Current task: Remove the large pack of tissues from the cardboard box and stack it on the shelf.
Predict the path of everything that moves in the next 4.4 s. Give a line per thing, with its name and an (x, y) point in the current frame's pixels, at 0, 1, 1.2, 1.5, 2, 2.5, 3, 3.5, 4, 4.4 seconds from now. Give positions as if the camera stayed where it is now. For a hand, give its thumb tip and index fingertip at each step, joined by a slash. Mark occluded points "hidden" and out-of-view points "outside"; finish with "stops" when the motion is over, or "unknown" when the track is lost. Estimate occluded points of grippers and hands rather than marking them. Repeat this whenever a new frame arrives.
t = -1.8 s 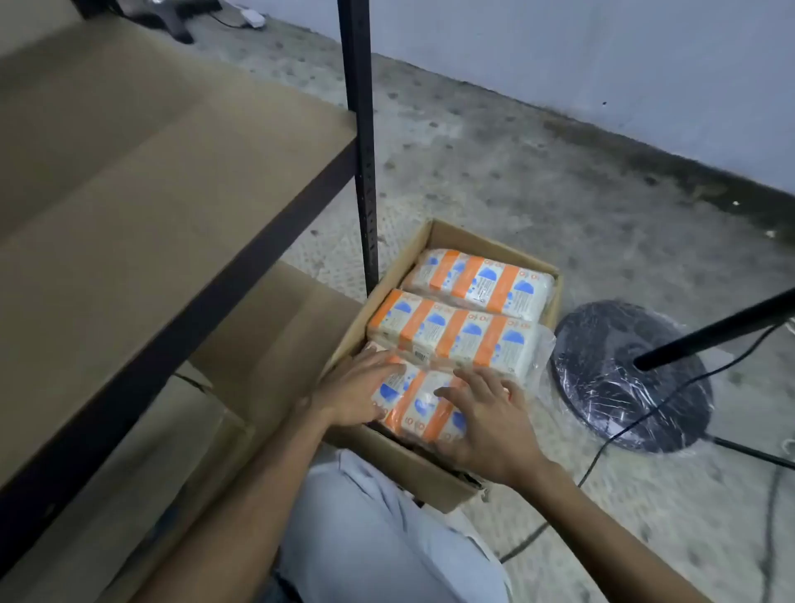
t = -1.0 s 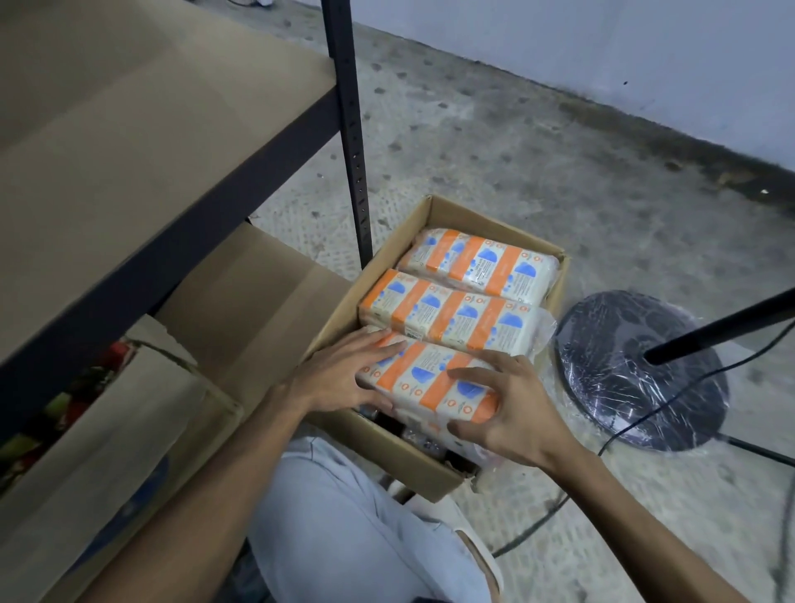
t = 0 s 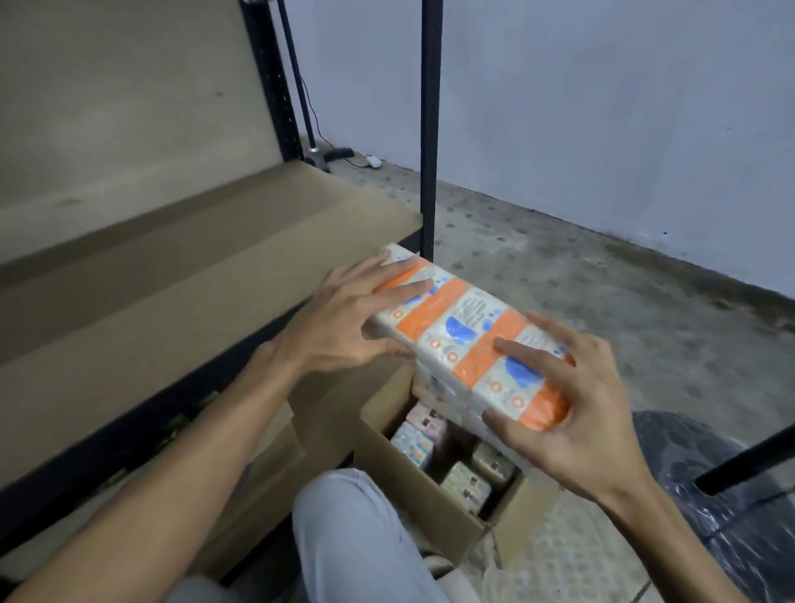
large orange and white tissue pack: (470, 342) (286, 245) (276, 233) (249, 219) (260, 211) (285, 179) (297, 161) (297, 159) (295, 159) (306, 163)
left hand: (413, 346)/(428, 278) (254, 259)/(263, 203) (235, 251)/(205, 192) (241, 269)/(218, 252) (241, 265)/(224, 249) (270, 241)/(255, 228) (271, 240)/(256, 225) (271, 241)/(255, 224) (271, 240)/(256, 225) (275, 246)/(267, 232)
right hand: (490, 417)/(494, 346) (289, 276)/(306, 233) (279, 258)/(300, 217) (268, 269)/(281, 213) (287, 265)/(292, 217) (308, 226)/(316, 183) (317, 199)/(325, 164) (315, 193)/(324, 159) (319, 199)/(325, 157) (346, 213)/(345, 171)

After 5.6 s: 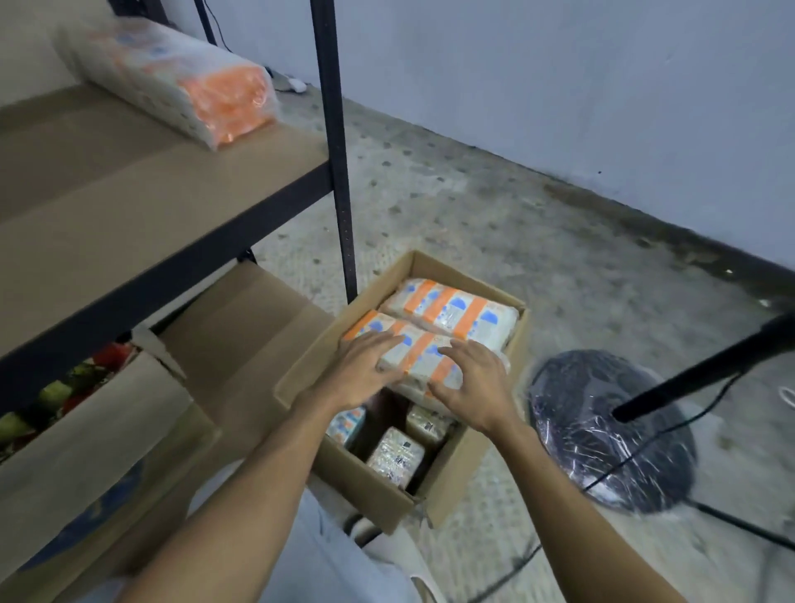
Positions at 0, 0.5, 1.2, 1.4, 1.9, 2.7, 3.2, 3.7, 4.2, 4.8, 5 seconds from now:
large orange and white tissue pack: (416, 354) (416, 359) (413, 352) (412, 347) (420, 292) (141, 190) (106, 176) (79, 182) (79, 158) (75, 40) (109, 5)
left hand: (402, 369)/(402, 334) (407, 379)/(408, 341) (400, 356)/(403, 339) (400, 352)/(403, 334) (407, 302)/(406, 266) (48, 181)/(61, 138) (31, 189)/(36, 134) outside (11, 232)/outside (49, 202)/(21, 176) (80, 180)/(55, 157)
right hand: (431, 383)/(439, 352) (426, 393)/(434, 352) (425, 370)/(433, 349) (426, 367)/(434, 344) (443, 334)/(456, 298) (77, 210)/(113, 158) (45, 219)/(76, 158) (81, 261)/(96, 172) (74, 216)/(90, 154) (60, 66)/(79, 12) (97, 18)/outside

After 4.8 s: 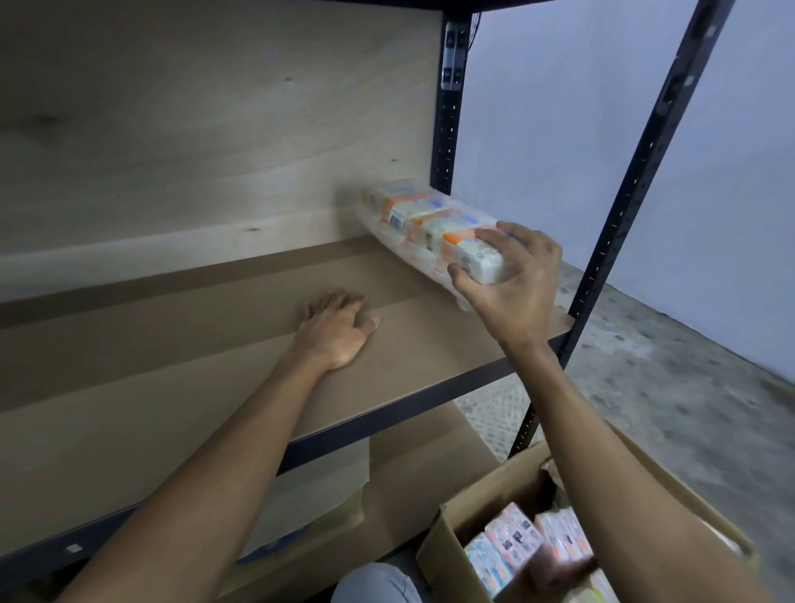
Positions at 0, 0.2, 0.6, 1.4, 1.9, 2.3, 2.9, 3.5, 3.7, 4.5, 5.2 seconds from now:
large orange and white tissue pack: (435, 230) (456, 211) (460, 210) (452, 204) (452, 204) (468, 209) stops
large orange and white tissue pack: (653, 514) (653, 514) (653, 514) (653, 514) (653, 514) (653, 514) (653, 514) (653, 514) (653, 514) (637, 500) (642, 495)
left hand: (376, 315)/(362, 292) (395, 304)/(381, 284) (401, 299)/(389, 278) (401, 298)/(391, 278) (402, 298)/(390, 278) (405, 308)/(399, 294) (510, 388)/(515, 359) (596, 512)/(597, 481) (608, 520)/(613, 489) (623, 528)/(632, 485) (636, 505)/(635, 471)
right hand: (452, 262)/(473, 235) (475, 235)/(495, 213) (479, 226)/(496, 208) (469, 231)/(488, 203) (466, 232)/(490, 201) (485, 249)/(503, 213) (529, 391)/(535, 358) (625, 540)/(632, 510) (637, 550)/(643, 520) (641, 549)/(656, 501) (661, 541)/(664, 497)

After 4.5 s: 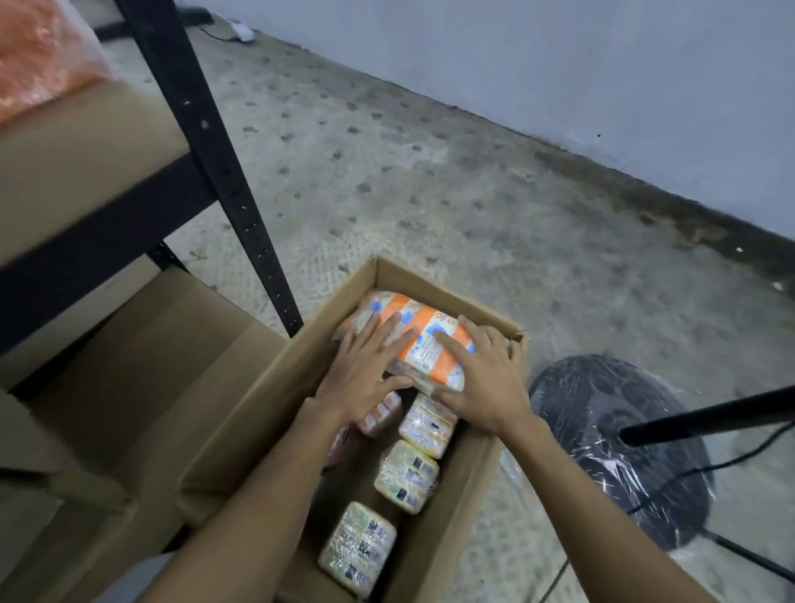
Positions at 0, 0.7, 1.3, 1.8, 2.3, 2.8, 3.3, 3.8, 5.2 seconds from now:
large orange and white tissue pack: (420, 339) (407, 349) (375, 324) outside outside outside outside outside outside
left hand: (412, 375)/(415, 324) (402, 365)/(401, 319) (353, 372)/(351, 265) unknown
right hand: (431, 388)/(439, 330) (428, 397)/(431, 338) (415, 457)/(427, 313) unknown

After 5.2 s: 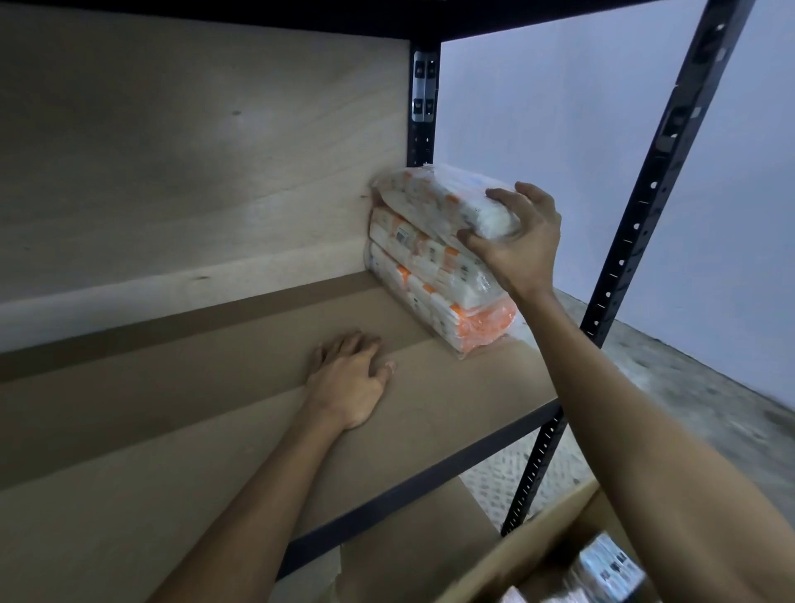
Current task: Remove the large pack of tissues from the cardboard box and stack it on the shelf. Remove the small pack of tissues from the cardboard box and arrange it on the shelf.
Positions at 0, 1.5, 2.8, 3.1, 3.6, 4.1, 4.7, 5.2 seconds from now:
left hand: (390, 357)/(380, 330) (391, 358)/(379, 331) outside/(563, 545) outside outside outside outside outside
right hand: (460, 230)/(486, 196) (454, 236)/(484, 190) (582, 589)/(581, 535) outside/(569, 593) outside/(519, 593) outside/(496, 591) outside/(523, 596) outside/(553, 572)

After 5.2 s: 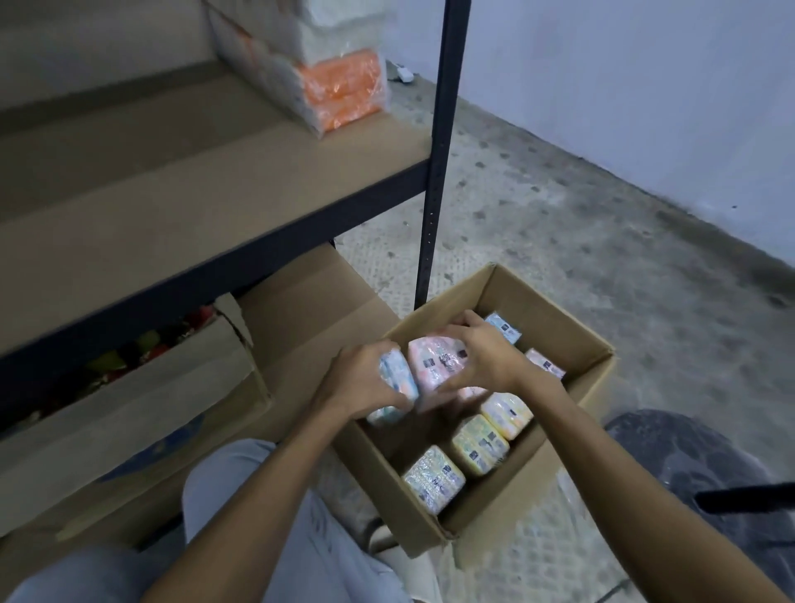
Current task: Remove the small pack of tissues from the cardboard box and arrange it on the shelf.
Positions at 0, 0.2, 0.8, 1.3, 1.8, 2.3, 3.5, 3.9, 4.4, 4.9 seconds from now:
small blue tissue pack: (393, 383) (382, 386) (28, 407) hidden outside outside outside outside outside outside
small pink tissue pack: (437, 366) (444, 364) (475, 262) outside (76, 162) (65, 165) (83, 142) (142, 142) (178, 150) (159, 133)
left hand: (410, 403)/(400, 358) (400, 402)/(392, 341) (243, 379)/(220, 161) outside outside outside outside outside outside outside
right hand: (438, 391)/(431, 332) (446, 386)/(435, 320) (475, 313)/(479, 73) (194, 174)/outside (179, 259)/(165, 134) (145, 280)/(165, 162) (106, 160)/(122, 64) (170, 180)/(150, 82) (195, 191)/(150, 90) (176, 184)/(133, 95)

